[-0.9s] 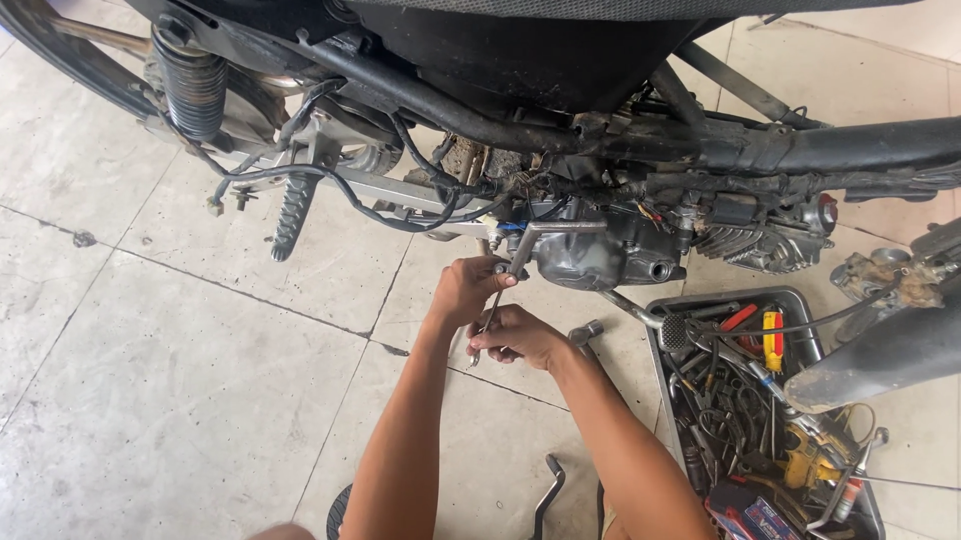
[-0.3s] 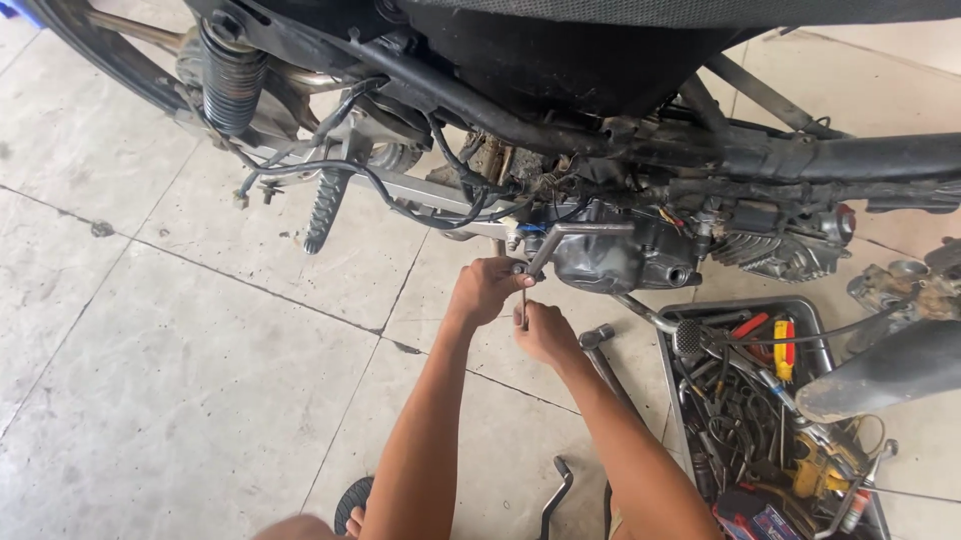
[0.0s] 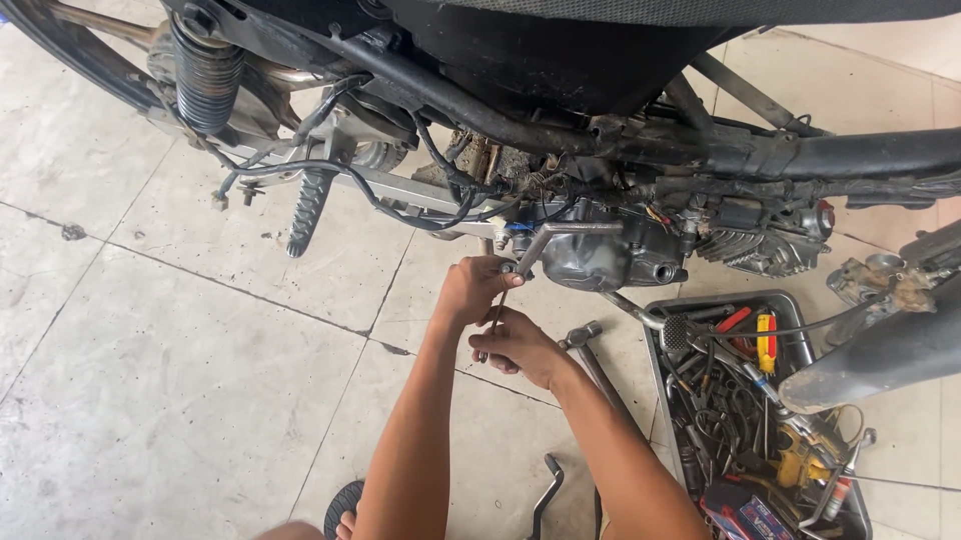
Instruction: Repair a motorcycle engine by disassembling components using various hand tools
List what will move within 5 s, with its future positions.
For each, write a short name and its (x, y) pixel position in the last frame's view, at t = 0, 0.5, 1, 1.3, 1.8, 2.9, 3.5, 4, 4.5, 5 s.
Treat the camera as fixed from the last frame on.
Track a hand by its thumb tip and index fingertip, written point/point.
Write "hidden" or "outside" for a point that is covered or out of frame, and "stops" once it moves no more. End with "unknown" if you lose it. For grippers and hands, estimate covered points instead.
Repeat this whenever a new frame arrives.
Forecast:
silver metal wrench: (495, 321) (512, 307) (497, 324) (506, 309) (503, 306) (499, 310) stops
right hand: (473, 342)/(480, 325) (497, 327)/(503, 318) (470, 321)/(484, 321) (484, 323)/(489, 329) (480, 322)/(490, 317) (485, 322)/(489, 332) (474, 324)/(477, 326) (479, 329)/(476, 336) stops

